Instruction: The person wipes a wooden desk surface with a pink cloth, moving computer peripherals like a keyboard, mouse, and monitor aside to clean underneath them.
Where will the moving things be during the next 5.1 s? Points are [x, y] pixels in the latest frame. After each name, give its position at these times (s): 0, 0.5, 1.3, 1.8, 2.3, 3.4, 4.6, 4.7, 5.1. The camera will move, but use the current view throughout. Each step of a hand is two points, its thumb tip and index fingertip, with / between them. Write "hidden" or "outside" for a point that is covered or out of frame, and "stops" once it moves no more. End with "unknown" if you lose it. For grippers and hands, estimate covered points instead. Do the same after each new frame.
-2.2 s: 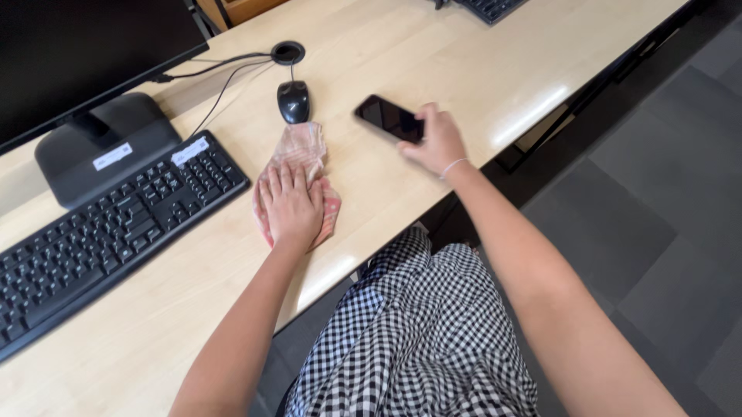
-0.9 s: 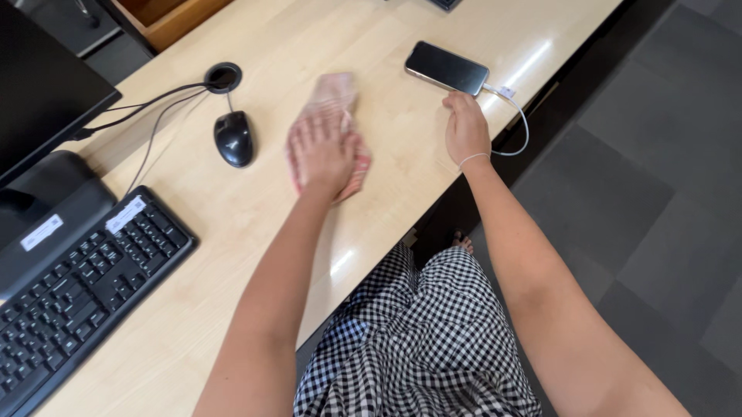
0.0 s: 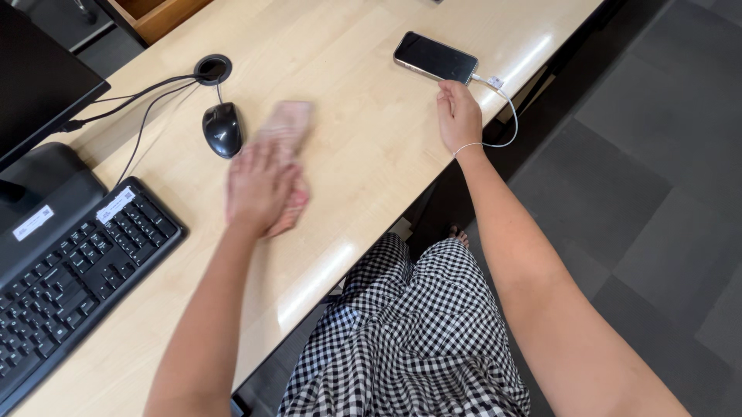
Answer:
pink cloth: [275, 168] [396, 182] [279, 144] [387, 137] [300, 66] [434, 171] [319, 123] stops
left hand: [296, 170]/[279, 142] [427, 189]/[427, 157] [303, 146]/[288, 117] [408, 147]/[404, 115] [318, 62]/[303, 41] [457, 183]/[464, 152] [337, 127]/[330, 99] stops
right hand: [441, 94]/[441, 87] [441, 94]/[442, 87] [436, 97]/[439, 87] [436, 105]/[436, 93] [439, 105]/[439, 98] [503, 79]/[467, 80] [426, 87]/[452, 36] [425, 89]/[447, 39] [431, 87]/[443, 41]

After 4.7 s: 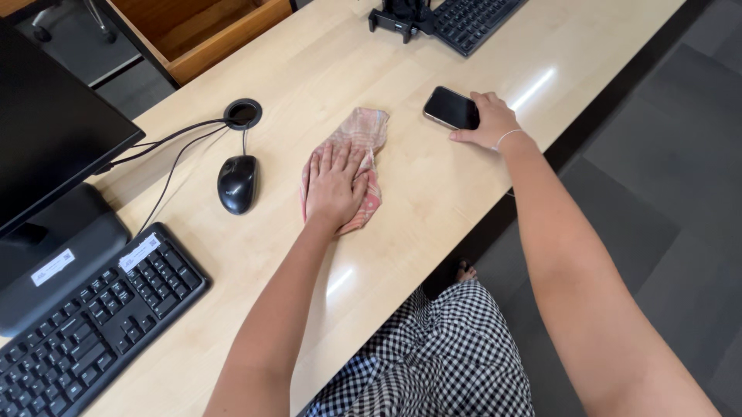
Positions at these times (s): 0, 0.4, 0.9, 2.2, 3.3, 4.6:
pink cloth: [347, 169] [343, 168] [342, 170] [336, 98] [299, 148] [300, 217]
gold-edged smartphone with white cable: [461, 114] [463, 113] [478, 102] stops
black wired mouse: [238, 184] [238, 184] [238, 184] [238, 184] [240, 212] [390, 119]
left hand: [365, 176]/[360, 147] [363, 172]/[356, 146] [363, 172]/[356, 147] [358, 94]/[349, 70] [321, 144]/[298, 123] [324, 226]/[312, 194]
right hand: [450, 140]/[473, 94] [456, 139]/[468, 94] [464, 126]/[487, 84] [394, 141]/[397, 123] [395, 141]/[399, 126] [396, 142]/[387, 94]

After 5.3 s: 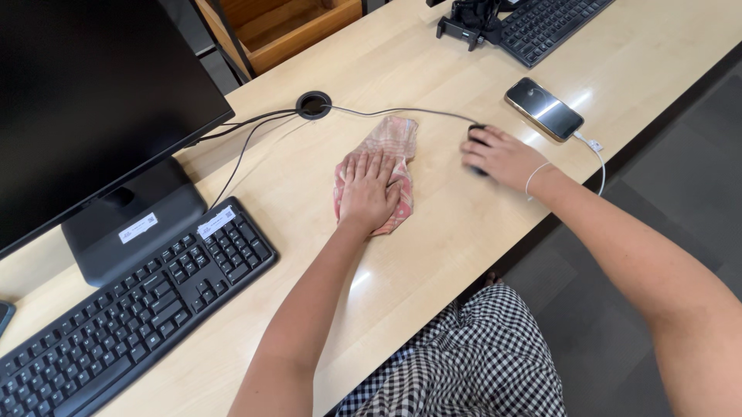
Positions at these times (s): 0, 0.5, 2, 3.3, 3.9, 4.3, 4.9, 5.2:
pink cloth: [377, 176] [400, 151] [413, 165] [444, 204] [420, 227] [434, 226] [508, 210] [453, 264]
black wired mouse: [482, 149] [505, 125] stops
left hand: [399, 185]/[390, 156] [418, 159]/[414, 131] [437, 171]/[420, 144] [467, 212]/[455, 181] [389, 178]/[398, 159] [471, 205]/[455, 188] [478, 222]/[467, 193] [435, 235]/[430, 209]
right hand: [485, 162]/[467, 158] [437, 161]/[435, 148] [470, 162]/[461, 160] [502, 167]/[482, 170] [393, 242]/[395, 210] [412, 254]/[415, 214] [475, 223]/[490, 184] [421, 294]/[431, 253]

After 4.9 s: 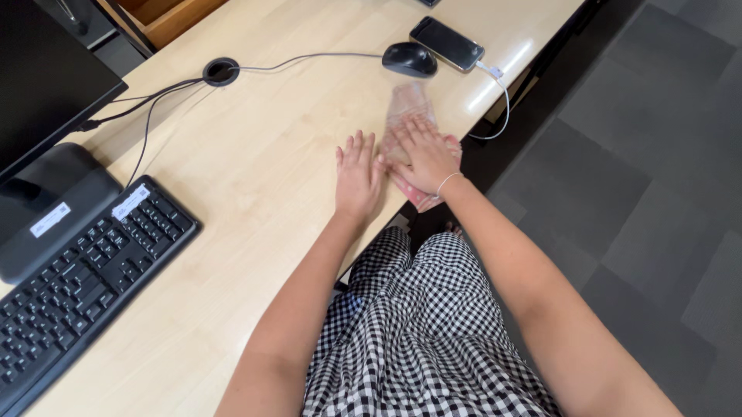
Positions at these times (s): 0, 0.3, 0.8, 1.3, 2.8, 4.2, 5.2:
pink cloth: [417, 146] [368, 202] [278, 286] [281, 282] [338, 180] [276, 201] [231, 138]
left hand: [382, 157]/[371, 135] [341, 175]/[336, 154] [280, 246]/[284, 224] [300, 276]/[294, 256] [287, 247]/[272, 211] [298, 211]/[295, 183] [253, 138]/[238, 112]
right hand: [389, 163]/[397, 125] [342, 235]/[346, 196] [260, 317]/[257, 285] [269, 308]/[248, 268] [306, 180]/[318, 148] [293, 173]/[301, 165] [288, 171]/[304, 150]

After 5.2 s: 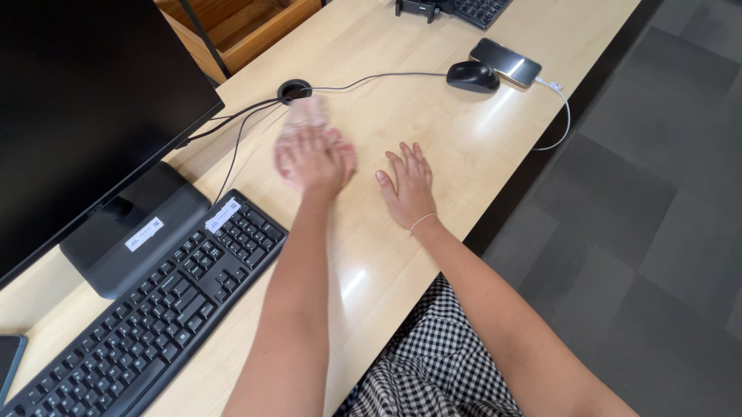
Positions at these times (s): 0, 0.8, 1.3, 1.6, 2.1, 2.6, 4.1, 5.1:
pink cloth: [313, 146] [303, 183] [298, 168] [288, 147] [255, 111] [211, 155] [315, 198] [434, 132]
left hand: [335, 145]/[319, 121] [331, 185]/[303, 165] [325, 166]/[299, 147] [312, 142]/[287, 125] [287, 111]/[265, 99] [244, 127]/[192, 135] [338, 192]/[306, 178] [320, 196]/[312, 184]
right hand: [379, 174]/[389, 154] [376, 174]/[385, 158] [370, 173]/[382, 148] [367, 158]/[379, 132] [364, 154]/[376, 130] [363, 156]/[375, 132] [367, 151]/[365, 150] [402, 136]/[420, 106]

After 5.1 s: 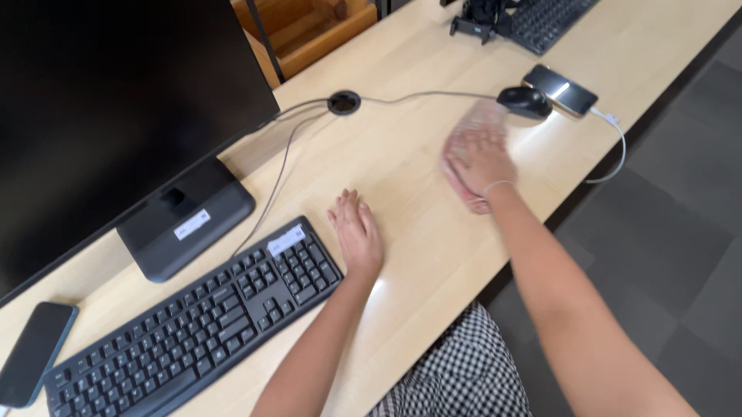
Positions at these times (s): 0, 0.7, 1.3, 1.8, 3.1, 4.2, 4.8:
pink cloth: [480, 155] [409, 195] [498, 232] [392, 322] [387, 292] [392, 296] [391, 284]
black keyboard with white label: [195, 331] [195, 331] [195, 331] [195, 331] [217, 307] [434, 175] [486, 158]
left hand: [363, 205]/[355, 193] [399, 213]/[376, 187] [400, 247]/[381, 222] [364, 286]/[351, 262] outside/[71, 402] [421, 247]/[404, 234] [505, 250]/[503, 240]
right hand: [448, 156]/[468, 128] [393, 210]/[383, 189] [477, 239]/[488, 208] [359, 343]/[372, 288] [354, 295]/[361, 260] [366, 290]/[385, 254] [364, 302]/[382, 262]

